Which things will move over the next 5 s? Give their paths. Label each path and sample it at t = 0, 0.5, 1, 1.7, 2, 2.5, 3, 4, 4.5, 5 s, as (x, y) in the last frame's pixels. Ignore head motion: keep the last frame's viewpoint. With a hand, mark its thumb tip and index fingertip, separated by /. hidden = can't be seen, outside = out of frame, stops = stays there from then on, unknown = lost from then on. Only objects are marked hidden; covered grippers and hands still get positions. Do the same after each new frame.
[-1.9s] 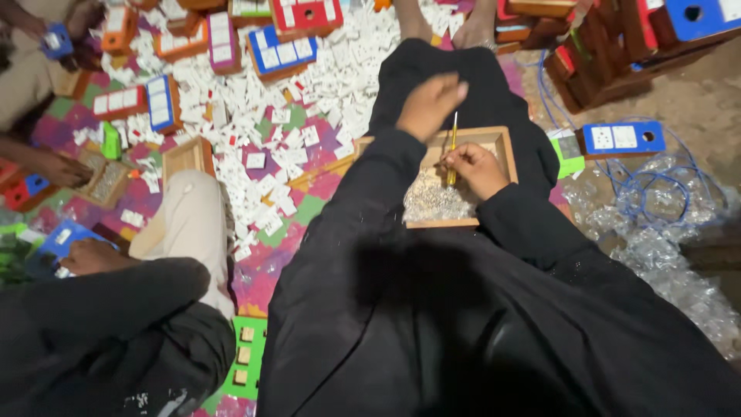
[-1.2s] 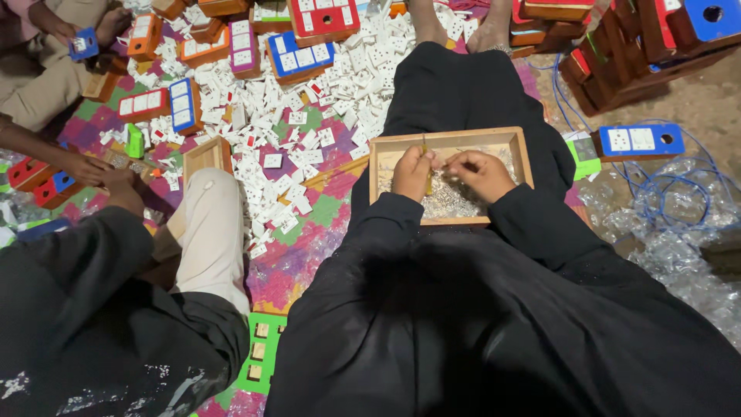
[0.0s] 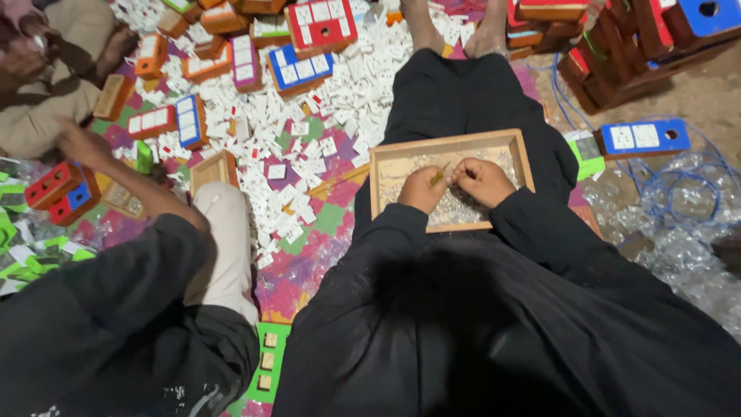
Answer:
left hand: (451, 176)/(447, 173) (449, 176)/(445, 173) (448, 182)/(441, 181) (449, 181)/(451, 169) (447, 181)/(450, 169) (443, 181)/(445, 173) (439, 178)/(440, 173) (447, 177)/(445, 177) (440, 178)/(439, 176) (432, 179)/(428, 172)
right hand: (450, 171)/(449, 176) (453, 172)/(453, 176) (449, 178)/(447, 179) (465, 152)/(463, 156) (461, 150)/(461, 156) (456, 158)/(453, 159) (448, 174)/(445, 171) (449, 186)/(454, 190) stops

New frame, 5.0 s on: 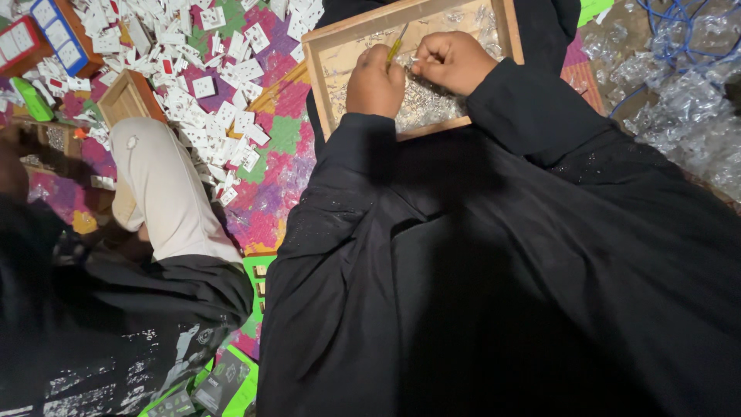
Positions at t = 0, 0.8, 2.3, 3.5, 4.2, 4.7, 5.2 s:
yellow-handled screwdriver: (395, 49) (401, 58) (338, 20) (398, 48) (402, 54) (418, 59) (421, 55)
small metal terminal piece: (412, 63) (413, 57) hidden (422, 44) (421, 50) hidden hidden
left hand: (395, 63)/(388, 54) (408, 63)/(405, 52) (339, 40)/(340, 33) (416, 55)/(410, 48) (414, 59)/(413, 60) (418, 64)/(411, 60) (412, 68)/(413, 55)
right hand: (418, 68)/(423, 70) (420, 59)/(421, 58) (458, 5)/outside (433, 49)/(430, 34) (433, 55)/(427, 34) (431, 64)/(428, 63) (436, 31)/(430, 37)

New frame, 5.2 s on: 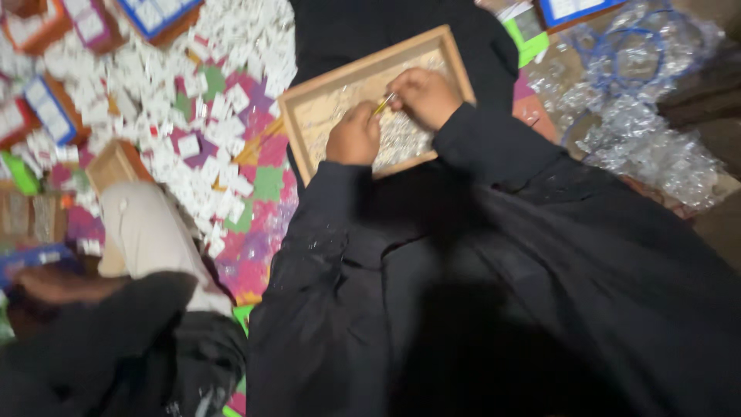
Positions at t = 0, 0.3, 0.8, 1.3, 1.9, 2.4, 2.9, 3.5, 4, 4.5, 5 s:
right hand: (393, 85)/(389, 90) (382, 103)/(379, 101) (388, 100)/(386, 98) (390, 86)/(386, 84) (386, 101)/(380, 97) (385, 95)/(388, 100) (390, 106)/(398, 107) (392, 114)/(398, 114) (390, 123)/(399, 122) (388, 120)/(399, 119) (387, 110)/(393, 111)

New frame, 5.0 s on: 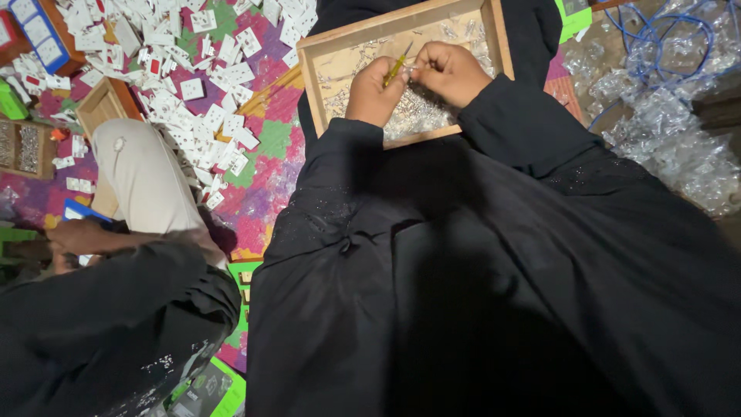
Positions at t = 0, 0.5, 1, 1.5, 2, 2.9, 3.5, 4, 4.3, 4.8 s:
yellow-handled screwdriver: (396, 68) (392, 65) (402, 63) (391, 73) (395, 72) (387, 80) (382, 86) (410, 99) (409, 97) (412, 106)
left hand: (404, 75)/(405, 75) (401, 74)/(402, 70) (397, 77)/(390, 73) (396, 80)/(390, 77) (403, 78)/(399, 76) (296, 80)/(283, 58) (385, 105)/(379, 84) (411, 117)/(410, 99) (412, 108)/(410, 99) (412, 111)/(409, 107)
right hand: (413, 75)/(420, 77) (411, 74)/(414, 81) (414, 85)/(422, 91) (417, 73)/(421, 76) (414, 75)/(418, 79) (409, 75)/(406, 63) outside outside/(729, 416) outside/(731, 408) outside/(692, 325)

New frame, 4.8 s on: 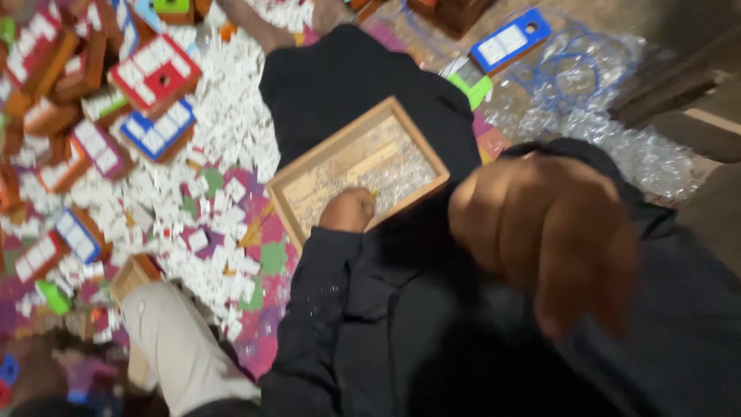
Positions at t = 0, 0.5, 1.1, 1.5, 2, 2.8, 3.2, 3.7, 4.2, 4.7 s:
yellow-handled screwdriver: (370, 197) (361, 163) (356, 150) (353, 142) (342, 167) (347, 171) (344, 170) stops
small metal terminal piece: hidden hidden hidden (367, 139) (359, 168) (367, 175) hidden hidden hidden hidden
left hand: (372, 201)/(369, 199) (357, 168)/(357, 166) (383, 139)/(387, 137) (368, 144)/(365, 136) (354, 165)/(350, 158) (360, 176)/(361, 175) (356, 169)/(352, 170) (356, 164)/(354, 159) (349, 167)/(353, 168) (349, 168)/(352, 169)
right hand: (640, 342)/(562, 333) (540, 132)/(524, 118) (481, 118)/(480, 111) (376, 139)/(369, 126) (363, 167)/(363, 170) (374, 167)/(373, 170) (361, 172)/(359, 171) (352, 169)/(353, 169) stops

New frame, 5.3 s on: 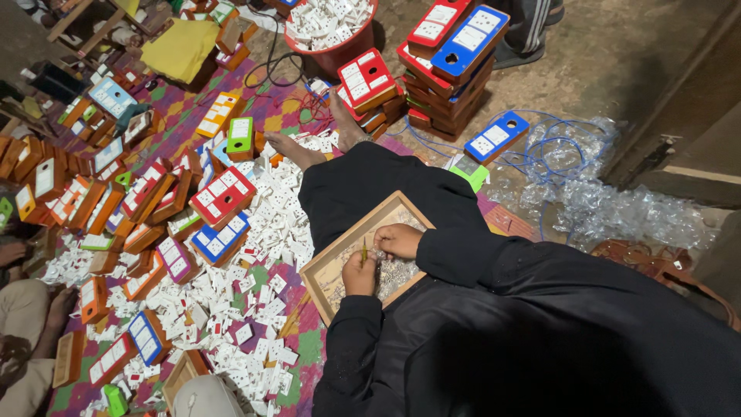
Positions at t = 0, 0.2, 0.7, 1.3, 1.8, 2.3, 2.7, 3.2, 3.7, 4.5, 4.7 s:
yellow-handled screwdriver: (364, 253) (361, 253) (369, 254) (370, 254) (372, 253) (378, 249) (377, 248) (377, 251) stops
right hand: (373, 245)/(371, 250) (372, 246)/(371, 251) (378, 256)/(374, 255) (376, 257)/(373, 254) (373, 252)/(374, 257) (371, 234)/(369, 238) (369, 230)/(370, 235) (375, 241)/(376, 240) (368, 245)/(364, 237) (387, 261)/(389, 257) (386, 259)/(391, 256)

